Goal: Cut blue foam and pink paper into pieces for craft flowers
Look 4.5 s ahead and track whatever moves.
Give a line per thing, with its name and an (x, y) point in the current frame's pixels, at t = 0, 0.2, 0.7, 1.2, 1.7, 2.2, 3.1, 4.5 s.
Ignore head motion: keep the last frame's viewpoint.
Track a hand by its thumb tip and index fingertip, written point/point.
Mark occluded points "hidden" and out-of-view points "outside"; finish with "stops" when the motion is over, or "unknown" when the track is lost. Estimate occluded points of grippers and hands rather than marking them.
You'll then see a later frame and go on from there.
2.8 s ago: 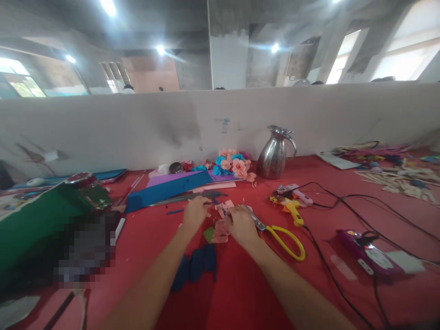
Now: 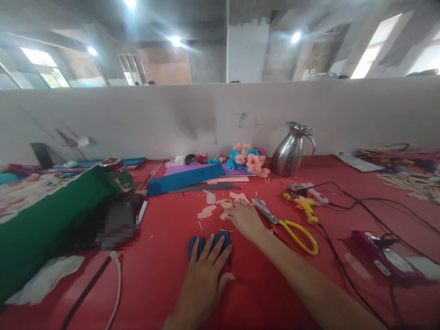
scissors with yellow and red handles: (284, 227) (284, 227) (284, 227) (284, 227) (284, 227) (284, 227) (284, 227) (275, 222)
thin pink stick: hidden hidden hidden hidden (150, 177) (159, 171) (202, 198) (205, 210)
left hand: (229, 275)/(234, 247) (230, 278)/(234, 248) (183, 200)/(188, 196) (183, 196)/(186, 196) (161, 187)/(169, 187) (176, 192)/(175, 190) (185, 208)/(195, 205) (202, 211)/(206, 210)
right hand: (231, 216)/(226, 212) (231, 219)/(227, 215) (233, 218)/(230, 223) (232, 218)/(230, 223) (233, 218)/(229, 222) (233, 219)/(229, 223) (225, 197)/(223, 193) (276, 234)/(274, 223)

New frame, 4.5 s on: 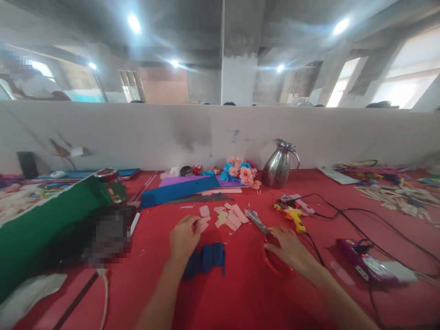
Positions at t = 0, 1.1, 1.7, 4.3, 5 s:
scissors with yellow and red handles: (268, 233) (211, 236) (211, 233) hidden (212, 221)
thin pink stick: (200, 221) (192, 228) (193, 231) (193, 234) (193, 234)
left hand: (198, 222)/(201, 221) (187, 221)/(190, 224) (187, 223)/(191, 228) (187, 223)/(189, 227) (187, 220)/(191, 221)
right hand: (269, 244)/(267, 233) (204, 222)/(208, 235) (195, 226)/(203, 236) unknown

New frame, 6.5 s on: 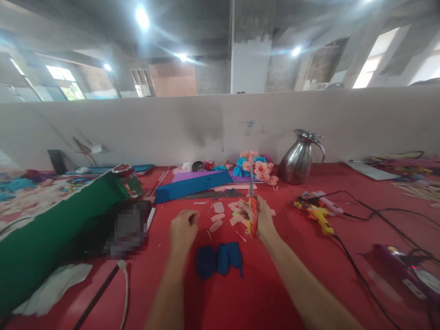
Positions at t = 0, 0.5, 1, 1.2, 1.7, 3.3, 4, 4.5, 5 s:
scissors with yellow and red handles: (252, 209) (259, 207) (251, 214) (250, 222) (233, 234) (225, 227) (222, 224) (230, 227) (283, 219)
thin pink stick: (200, 212) (206, 207) (208, 204) (207, 204) (200, 211) (201, 214) (201, 212) hidden hidden
left hand: (197, 215)/(200, 216) (197, 216)/(201, 217) (197, 214)/(200, 215) (196, 212)/(200, 213) (196, 212)/(199, 212) (197, 213)/(199, 216) (196, 213)/(200, 214) (189, 213)/(193, 209) (217, 202)/(209, 200)
right hand: (241, 202)/(249, 198) (248, 203)/(253, 200) (239, 207)/(243, 213) (237, 213)/(240, 219) (219, 221)/(228, 235) (208, 213)/(216, 230) (205, 208)/(211, 231) (219, 218)/(225, 232) (283, 221)/(284, 217)

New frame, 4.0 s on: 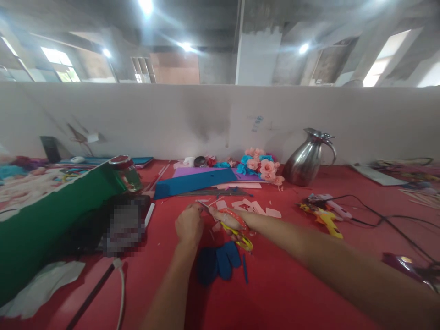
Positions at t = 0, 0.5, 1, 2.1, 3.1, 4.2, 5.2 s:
scissors with yellow and red handles: (227, 225) (235, 228) (291, 221) (299, 225) stops
left hand: (198, 211)/(201, 212) (190, 210)/(194, 206) (220, 200)/(211, 198) (204, 208)/(207, 208) (196, 212)/(202, 207) (234, 212)/(234, 203) (229, 206)/(227, 207)
right hand: (208, 207)/(213, 231) (224, 218)/(229, 233) (289, 224)/(290, 219) (242, 192)/(237, 190) (256, 217)/(248, 217) unknown

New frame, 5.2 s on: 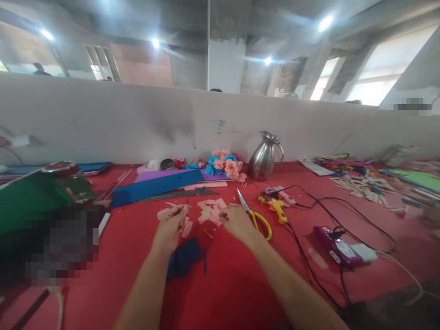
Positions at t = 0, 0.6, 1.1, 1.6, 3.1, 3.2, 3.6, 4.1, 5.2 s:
pink paper petal: hidden (216, 222) (217, 221) (215, 214) (212, 213) (212, 215) (212, 214) (214, 214) (213, 217)
left hand: (189, 207)/(189, 209) (193, 214)/(193, 214) (195, 216)/(197, 216) (214, 214)/(214, 211) (205, 209)/(208, 210) (210, 212)/(211, 215) (212, 216)/(209, 217) (213, 217)/(211, 219) (211, 217)/(211, 221)
right hand: (223, 216)/(219, 219) (228, 211)/(227, 215) (219, 221)/(219, 222) (219, 215)/(217, 220) (217, 213)/(214, 212) (216, 214)/(212, 213) (215, 214)/(215, 210) stops

